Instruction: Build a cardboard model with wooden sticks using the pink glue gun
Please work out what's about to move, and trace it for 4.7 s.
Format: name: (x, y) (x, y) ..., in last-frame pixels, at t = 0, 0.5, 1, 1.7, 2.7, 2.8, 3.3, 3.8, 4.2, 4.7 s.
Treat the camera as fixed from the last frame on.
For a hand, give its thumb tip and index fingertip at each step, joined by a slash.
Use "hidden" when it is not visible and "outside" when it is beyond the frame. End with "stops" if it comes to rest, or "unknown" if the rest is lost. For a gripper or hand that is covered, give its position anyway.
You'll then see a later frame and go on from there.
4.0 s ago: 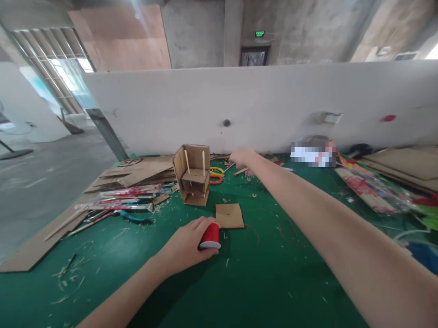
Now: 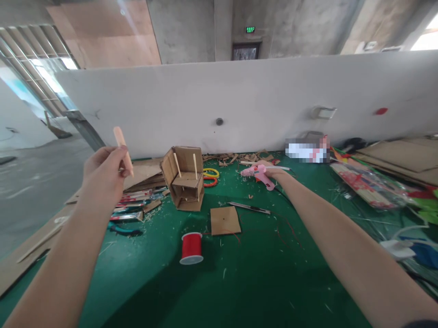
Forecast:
red thread spool: (192, 248) (192, 248) (192, 248) (192, 248) (192, 248) (192, 248) (192, 248) (192, 248) (199, 239) (198, 225)
flat wooden stick: (123, 150) (128, 148) (134, 150) (175, 183) (196, 210) (198, 212) (201, 218) (237, 189) (232, 193) (235, 209)
left hand: (131, 150)/(125, 154) (135, 149)/(129, 153) (140, 149)/(136, 153) (182, 174)/(187, 175) (196, 206)/(190, 208) (198, 207)/(192, 208) (200, 212)/(195, 212) (192, 253)/(193, 215) (205, 253)/(205, 234) (202, 234)/(202, 216)

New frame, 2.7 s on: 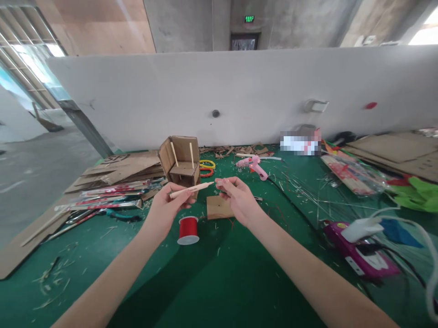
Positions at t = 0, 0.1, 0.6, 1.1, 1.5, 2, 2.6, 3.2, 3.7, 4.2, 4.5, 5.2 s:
red thread spool: (188, 231) (188, 231) (188, 231) (188, 231) (195, 221) (194, 209) (192, 205) (191, 207) (191, 207) (189, 208) (188, 210) (192, 212)
utility knife: (258, 199) (258, 199) (258, 199) (258, 199) (258, 199) (258, 199) (237, 195) (235, 180) (212, 203) (206, 213) (211, 210) (203, 208)
flat wooden stick: (192, 189) (193, 191) (196, 195) (231, 176) (227, 180) (229, 190) stops
left hand: (192, 191)/(187, 193) (194, 191)/(189, 193) (196, 196)/(192, 197) (189, 233)/(190, 202) (201, 232)/(201, 217) (198, 217)/(198, 201) (195, 213)/(194, 196) (198, 214)/(192, 201) (196, 214)/(196, 197) (190, 212)/(196, 194) (189, 215)/(191, 201) (202, 216)/(195, 192)
right hand: (223, 179)/(227, 184) (221, 180)/(225, 184) (216, 189)/(222, 191) (238, 173)/(242, 173) (235, 183)/(234, 168) (210, 209)/(202, 207) (241, 196)/(242, 195) (231, 190)/(229, 188) (206, 210)/(205, 205) (206, 219)/(199, 218) (211, 215)/(199, 211) (208, 213)/(199, 210)

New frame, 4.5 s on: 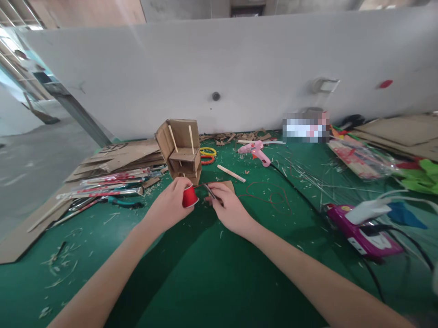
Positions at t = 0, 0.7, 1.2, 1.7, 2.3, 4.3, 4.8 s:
red thread spool: (190, 196) (193, 198) (196, 204) (196, 206) (194, 202) stops
utility knife: (213, 194) (205, 191) (203, 196) (202, 196) (204, 196) (201, 193) (199, 190)
left hand: (191, 201)/(192, 187) (204, 201)/(197, 178) (196, 191)/(199, 185) (197, 192)/(201, 192) (195, 196)/(196, 198) stops
right hand: (213, 200)/(201, 196) (210, 198)/(201, 195) (209, 203)/(197, 199) (209, 203)/(196, 198) (209, 202)/(199, 197) (214, 204)/(206, 186) (215, 199)/(206, 187)

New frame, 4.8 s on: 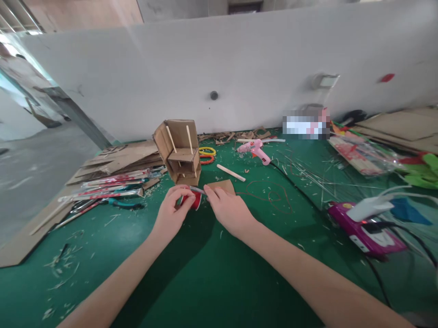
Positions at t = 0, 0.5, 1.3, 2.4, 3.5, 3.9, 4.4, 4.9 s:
red thread spool: (195, 200) (191, 198) (191, 198) (196, 200) (200, 207) (198, 208) (178, 226) (166, 218)
utility knife: (198, 190) (197, 190) (203, 192) (198, 189) (216, 183) (226, 192) (240, 182) (248, 170)
cardboard model with sticks: (179, 152) (179, 152) (179, 152) (179, 152) (203, 154) (201, 173) (203, 185) (203, 185)
left hand: (192, 196)/(194, 199) (188, 193)/(188, 194) (189, 193)/(189, 192) (193, 196)/(194, 198) (200, 203)/(199, 208) (197, 204)/(198, 206) (189, 216)/(187, 222) (176, 197)/(175, 207)
right hand: (214, 199)/(205, 187) (218, 202)/(203, 189) (208, 197)/(217, 199) (210, 196)/(214, 198) (222, 188)/(225, 194) (230, 193)/(237, 199) (247, 181)/(254, 197) (255, 171)/(255, 166)

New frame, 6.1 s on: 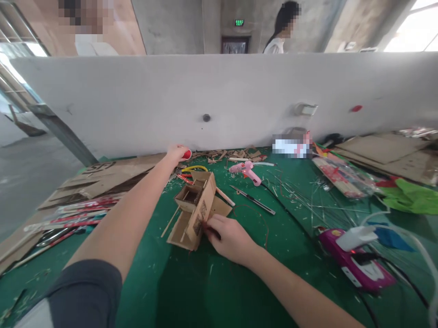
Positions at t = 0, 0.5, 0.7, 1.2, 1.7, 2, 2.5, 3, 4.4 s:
cardboard model with sticks: (194, 210) (194, 210) (194, 210) (194, 210) (192, 211) (193, 211) (194, 209) (206, 179) (185, 192)
small cardboard square: (220, 209) (220, 209) (220, 209) (217, 210) (217, 210) (216, 211) (217, 212) (212, 215) (214, 221)
left hand: (190, 147)/(187, 148) (196, 154)/(192, 148) (195, 154)/(192, 149) (181, 212)/(188, 196) (187, 207)/(183, 203) (189, 194)/(186, 174) (194, 178)/(197, 178) (182, 196)/(182, 195) (179, 207)/(179, 173)
right hand: (209, 230)/(204, 234) (208, 231)/(208, 236) (209, 231)/(208, 236) (229, 200)/(223, 198) (221, 210)/(217, 208) (219, 213)/(214, 211) (220, 210)/(214, 210) (212, 214)/(209, 207) unknown

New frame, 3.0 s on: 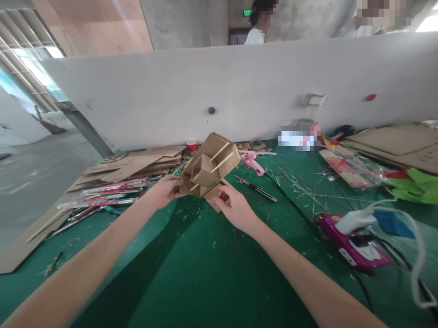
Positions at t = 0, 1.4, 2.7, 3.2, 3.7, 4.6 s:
cardboard model with sticks: (210, 166) (191, 176) (192, 171) stops
pink glue gun: (251, 161) (251, 161) (251, 161) (253, 152) (233, 184) (226, 190)
left hand: (188, 182)/(188, 181) (185, 189)/(186, 160) (185, 167)/(183, 159) (190, 175)/(191, 171) (189, 176)/(189, 178) (190, 177)/(189, 178)

